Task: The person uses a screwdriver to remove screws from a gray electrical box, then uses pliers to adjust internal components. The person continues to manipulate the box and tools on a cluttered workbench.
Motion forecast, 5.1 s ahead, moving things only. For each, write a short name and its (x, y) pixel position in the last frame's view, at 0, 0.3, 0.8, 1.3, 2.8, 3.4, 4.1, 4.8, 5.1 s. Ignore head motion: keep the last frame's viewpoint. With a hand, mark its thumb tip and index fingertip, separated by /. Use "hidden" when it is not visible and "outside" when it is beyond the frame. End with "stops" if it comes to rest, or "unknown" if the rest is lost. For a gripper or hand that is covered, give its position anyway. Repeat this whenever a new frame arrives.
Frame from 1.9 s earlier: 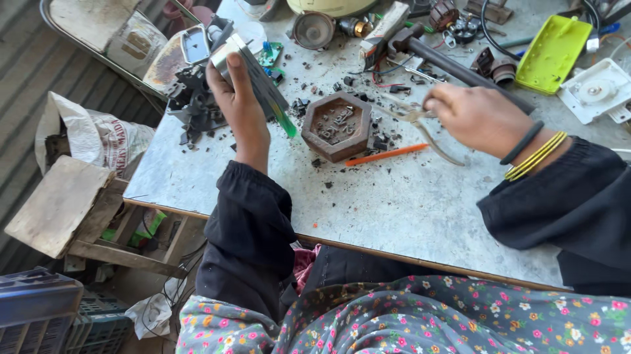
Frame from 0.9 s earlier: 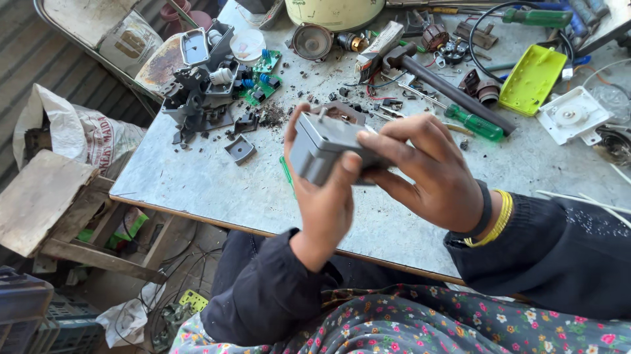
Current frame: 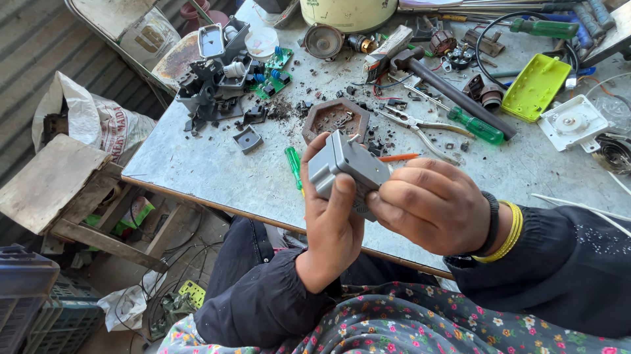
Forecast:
gray electrical box: (347, 172) (327, 172) (255, 200) (274, 201) (241, 188) (231, 189) (267, 193) (274, 231) (261, 248)
green screwdriver with yellow collar: (299, 179) (299, 179) (299, 179) (298, 152) (298, 213) (292, 197) (301, 200) (321, 227) (331, 250)
left hand: (340, 181)/(322, 138) (332, 174)/(307, 135) (261, 204)/(241, 168) (298, 214)/(260, 181) (256, 198)/(229, 164) (258, 198)/(215, 168) (299, 207)/(281, 177) (242, 221)/(293, 207) (250, 267)/(265, 203)
right hand: (374, 206)/(372, 198) (368, 212)/(348, 187) (336, 197)/(298, 185) (331, 148)/(320, 141) (344, 221)/(309, 188) (350, 213)/(305, 184) (340, 220)/(310, 194) (344, 237)/(330, 223) (349, 256)/(336, 246)

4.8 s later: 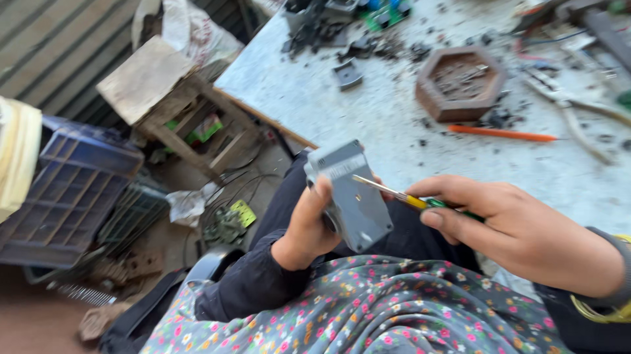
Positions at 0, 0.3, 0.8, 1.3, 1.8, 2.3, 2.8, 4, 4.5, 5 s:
gray electrical box: (350, 195) (337, 211) (340, 209) (327, 211) (324, 244) (322, 246) (337, 245) (332, 255) (331, 254) (326, 250)
green screwdriver with yellow collar: (422, 204) (419, 231) (412, 242) (408, 247) (385, 260) (386, 256) (392, 279) (385, 281) (378, 280) (369, 276)
left hand: (321, 178)/(371, 171) (328, 231)/(343, 161) (349, 241)/(344, 167) (356, 242)/(333, 184) (346, 267)/(331, 222) (343, 268)/(329, 225) (340, 257)/(337, 212) (350, 280)/(337, 234) (348, 278)/(336, 232) (343, 274)/(330, 227)
right hand: (431, 217)/(412, 198) (426, 238)/(407, 223) (414, 252)/(389, 229) (408, 252)/(382, 242) (395, 275)/(372, 252) (414, 280)/(373, 245) (407, 297)/(387, 282) (395, 301)/(387, 282) (399, 307)/(384, 278) (416, 301)/(377, 262)

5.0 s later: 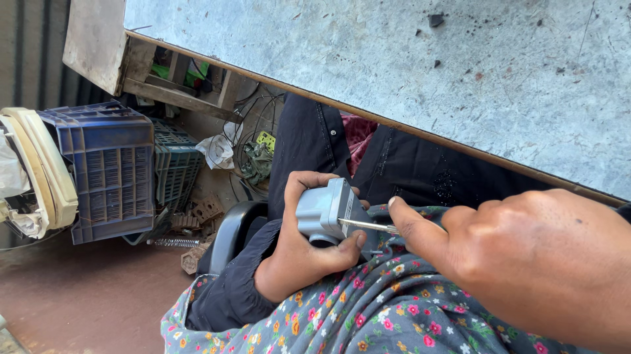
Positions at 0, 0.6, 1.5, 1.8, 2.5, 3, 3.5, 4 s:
gray electrical box: (332, 216) (327, 218) (317, 241) (325, 234) (319, 241) (315, 248) (315, 250) (318, 234)
green screwdriver with yellow collar: (400, 231) (400, 203) (417, 244) (419, 238) (413, 243) (402, 221) (405, 239) (394, 225)
left hand: (363, 240)/(330, 184) (346, 227)/(326, 176) (337, 270)/(317, 186) (356, 257)/(331, 191) (338, 264)/(323, 187) (326, 263)/(319, 189) (328, 265)/(323, 192) (339, 243)/(324, 183)
right hand: (473, 255)/(410, 207) (442, 214)/(378, 175) (429, 256)/(409, 234) (430, 261)/(397, 228) (431, 267)/(409, 218) (454, 261)/(376, 208) (428, 264)/(388, 225) (446, 259)/(373, 211)

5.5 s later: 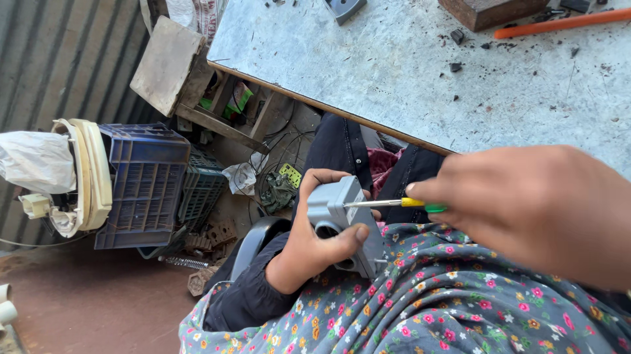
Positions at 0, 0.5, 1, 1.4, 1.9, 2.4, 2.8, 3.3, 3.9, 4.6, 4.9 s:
green screwdriver with yellow collar: (419, 204) (430, 213) (429, 208) (413, 207) (432, 223) (430, 195) (420, 217) (424, 225) (429, 237) (424, 226) (430, 219)
left hand: (363, 230)/(345, 179) (366, 237)/(349, 182) (366, 235)/(348, 181) (364, 235)/(350, 184) (367, 242)/(354, 186) (360, 238)/(356, 186) (353, 234)/(344, 179) (354, 235)/(339, 174) (361, 250)/(338, 178) (369, 244)/(349, 186) (368, 244)/(345, 187)
right hand: (462, 235)/(417, 193) (456, 229)/(435, 202) (452, 237)/(432, 191) (461, 240)/(423, 193) (458, 240)/(427, 207) (471, 227)/(407, 187) (446, 224)/(411, 201) (428, 222)/(420, 225) (436, 230)/(423, 237) (457, 258)/(422, 219) (486, 240)/(419, 208)

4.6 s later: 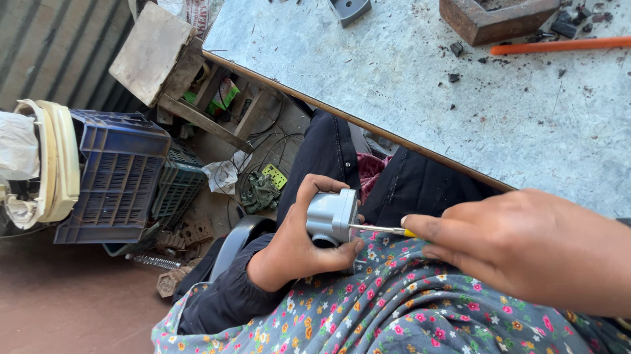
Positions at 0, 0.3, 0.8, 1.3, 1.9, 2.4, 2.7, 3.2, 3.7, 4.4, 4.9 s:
gray electrical box: (333, 222) (329, 224) (337, 225) (335, 226) (339, 234) (338, 230) (335, 227) (338, 225) (336, 232) (322, 219) (323, 225)
green screwdriver with yellow collar: (413, 233) (420, 226) (435, 227) (414, 210) (424, 229) (426, 231) (432, 234) (416, 222) (426, 224) (432, 236) (433, 241)
left hand: (359, 247)/(343, 190) (358, 248)/(339, 191) (364, 244)/(344, 187) (360, 237)/(345, 187) (351, 246)/(348, 188) (356, 243)/(346, 185) (359, 248)/(344, 187) (365, 241)/(345, 189) (352, 248)/(346, 187) (339, 244)/(329, 173) (341, 259)/(339, 182)
right hand: (443, 264)/(410, 226) (471, 248)/(410, 215) (443, 234)/(433, 223) (447, 237)/(405, 199) (431, 236)/(412, 225) (434, 238)/(416, 228) (443, 238)/(426, 235) (452, 253)/(421, 215) (444, 252)/(406, 209) (445, 226)/(436, 235) (448, 234)/(433, 242)

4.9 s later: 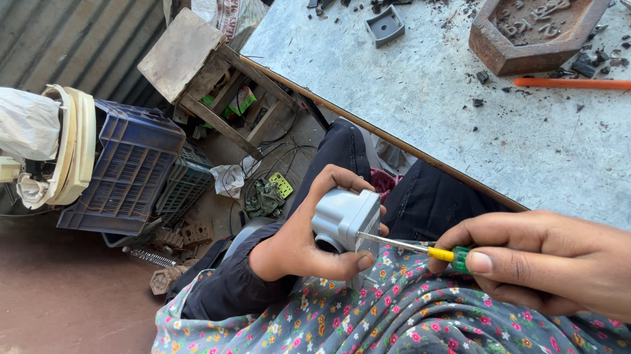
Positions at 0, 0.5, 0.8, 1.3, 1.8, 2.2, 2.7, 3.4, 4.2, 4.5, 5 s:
green screwdriver with yellow collar: (450, 257) (452, 250) (434, 229) (447, 238) (450, 241) (451, 242) (450, 242) (449, 240) (450, 239) (451, 239) (452, 234)
left hand: (364, 263)/(366, 189) (372, 258)/(368, 193) (371, 240)/(356, 178) (367, 248)/(362, 184) (366, 254)/(365, 190) (366, 256)/(366, 193) (366, 257)/(366, 194) (366, 256)/(365, 194) (366, 253)/(365, 192) (363, 253)/(364, 192) (373, 245)/(365, 189)
right hand: (468, 251)/(449, 259) (465, 263)/(438, 250) (473, 259)/(433, 215) (459, 252)/(440, 235) (460, 254)/(435, 238) (463, 256)/(438, 242) (462, 258)/(436, 236) (462, 257)/(438, 237) (462, 257)/(439, 232) (466, 257)/(438, 232) (464, 251)/(443, 226)

